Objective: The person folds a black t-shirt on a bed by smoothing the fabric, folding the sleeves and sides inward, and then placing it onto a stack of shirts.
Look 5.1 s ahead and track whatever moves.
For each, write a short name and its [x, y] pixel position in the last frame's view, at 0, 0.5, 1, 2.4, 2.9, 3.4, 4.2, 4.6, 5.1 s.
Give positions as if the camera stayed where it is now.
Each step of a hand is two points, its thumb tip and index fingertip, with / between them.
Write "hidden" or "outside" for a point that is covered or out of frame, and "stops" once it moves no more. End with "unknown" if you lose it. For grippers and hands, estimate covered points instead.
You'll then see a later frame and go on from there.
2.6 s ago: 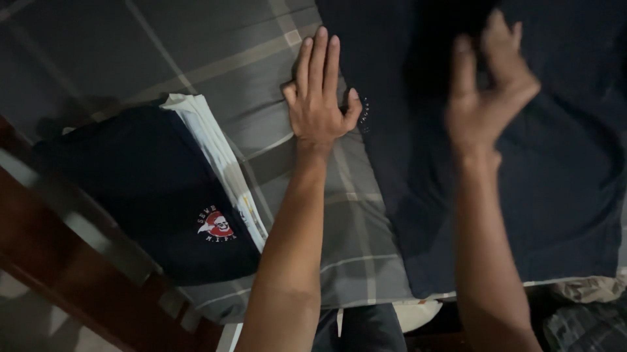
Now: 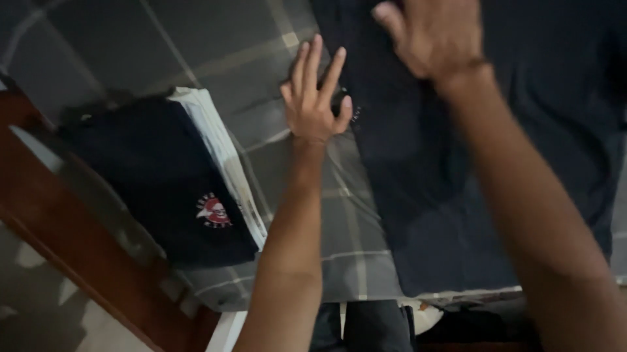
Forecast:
left hand: [350, 91]/[341, 49] [351, 84]/[342, 48] [366, 130]/[350, 98] [463, 250]/[477, 222] [471, 288]/[464, 258] outside outside outside outside

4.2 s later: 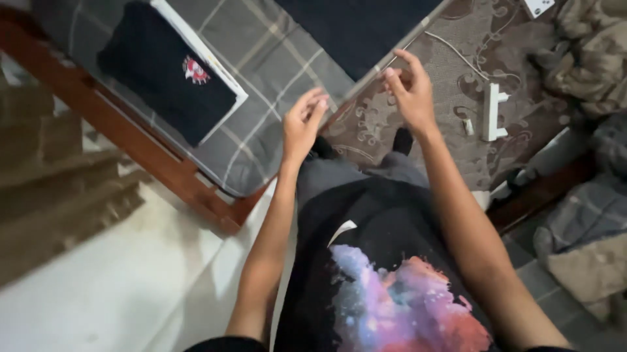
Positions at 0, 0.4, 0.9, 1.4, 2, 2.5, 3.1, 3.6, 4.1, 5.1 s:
left hand: [321, 104]/[319, 90] [356, 99]/[341, 76] [370, 121]/[358, 102] [362, 134]/[347, 118] [376, 142]/[369, 129] [414, 145]/[411, 137] [525, 152]/[514, 142] [495, 105]/[485, 97] [440, 63]/[433, 55] outside
right hand: [386, 71]/[394, 49] [408, 55]/[433, 16] [458, 74]/[472, 34] [473, 92]/[475, 62] [472, 101]/[472, 79] [523, 120]/[520, 102] outside/[617, 77] [614, 42]/[604, 27] outside outside

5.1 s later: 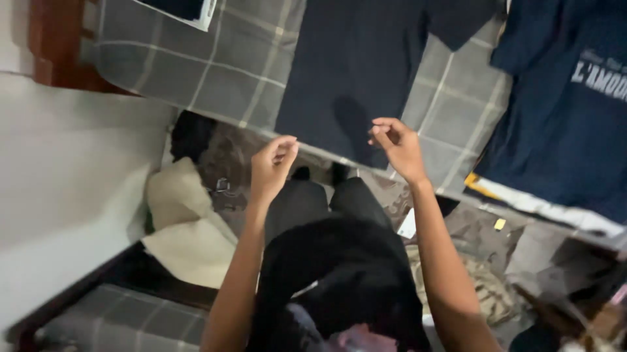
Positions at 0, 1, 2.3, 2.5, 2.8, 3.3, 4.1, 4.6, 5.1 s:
plain black t-shirt: [364, 39] outside outside outside outside outside outside outside outside
left hand: [295, 146]/[295, 138] [298, 44]/[294, 46] [286, 90]/[276, 101] [285, 87]/[276, 98] [284, 77]/[278, 87] [317, 38]/[297, 21] [302, 62]/[285, 56] [287, 54]/[282, 57] [287, 31]/[276, 33]
right hand: [375, 131]/[373, 125] [350, 8]/[350, 21] [336, 32]/[343, 34] [332, 42]/[339, 46] [340, 31]/[348, 26] outside outside [303, 41]/[291, 23] outside

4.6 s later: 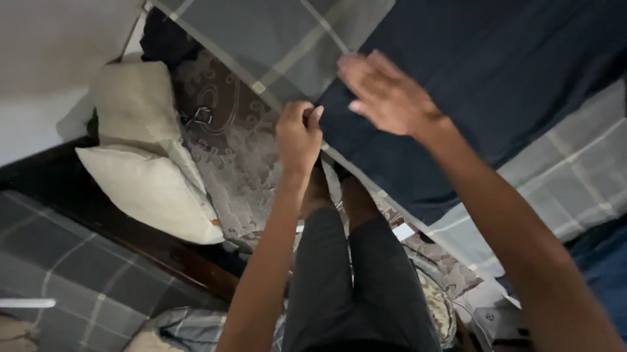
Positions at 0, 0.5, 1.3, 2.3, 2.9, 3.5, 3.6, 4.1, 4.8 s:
plain black t-shirt: [519, 39] [598, 71] stops
left hand: [321, 107]/[312, 107] [337, 88]/[318, 78] [330, 108]/[330, 96] [341, 125]/[350, 129] [421, 147]/[403, 106] [383, 145]/[377, 134] [381, 140]/[377, 130] [387, 138]/[390, 130] [354, 139]/[356, 129]
right hand: [356, 99]/[350, 60] [461, 0]/[458, 10] [417, 6]/[383, 22] [379, 77]/[370, 78] [432, 69]/[462, 16] [395, 96]/[433, 51] [362, 136]/[372, 103] [443, 68]/[468, 34] [425, 107]/[446, 81]

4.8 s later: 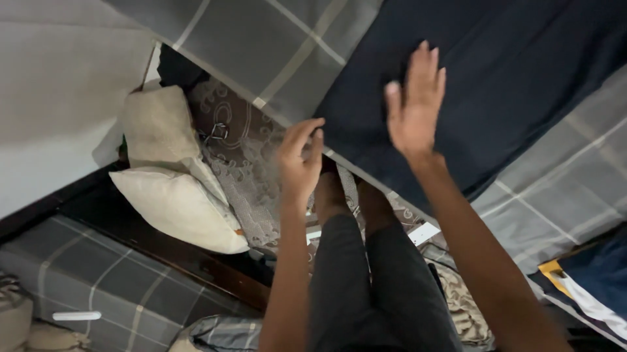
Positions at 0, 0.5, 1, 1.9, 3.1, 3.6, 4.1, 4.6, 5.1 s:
left hand: [320, 132]/[320, 121] [336, 128]/[340, 117] [375, 141]/[361, 99] [371, 152]/[362, 122] [369, 120]/[369, 99] [366, 99]/[371, 78] [365, 95]/[374, 72] [346, 101]/[325, 61] [351, 121]/[338, 77]
right hand: [387, 91]/[402, 62] [382, 101]/[381, 84] [382, 90]/[378, 75] [390, 103]/[396, 86] [387, 94]/[390, 84] [388, 104]/[401, 86] [388, 102]/[402, 85] [386, 102]/[400, 85] [388, 108]/[404, 89]

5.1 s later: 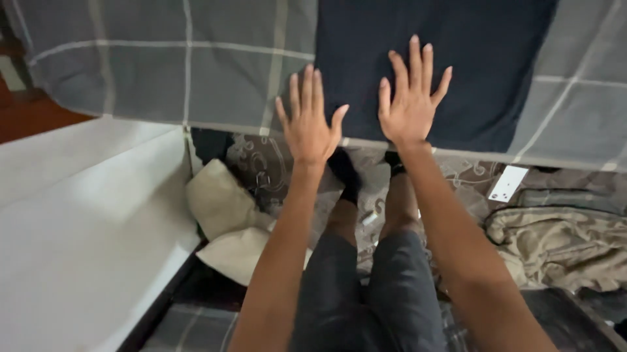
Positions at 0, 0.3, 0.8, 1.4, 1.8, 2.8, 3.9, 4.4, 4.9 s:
left hand: [350, 111]/[322, 74] [313, 118]/[299, 96] [260, 207]/[264, 171] outside outside outside outside outside outside
right hand: [383, 83]/[392, 57] [399, 128]/[420, 96] [475, 276]/[460, 240] outside outside outside outside outside outside

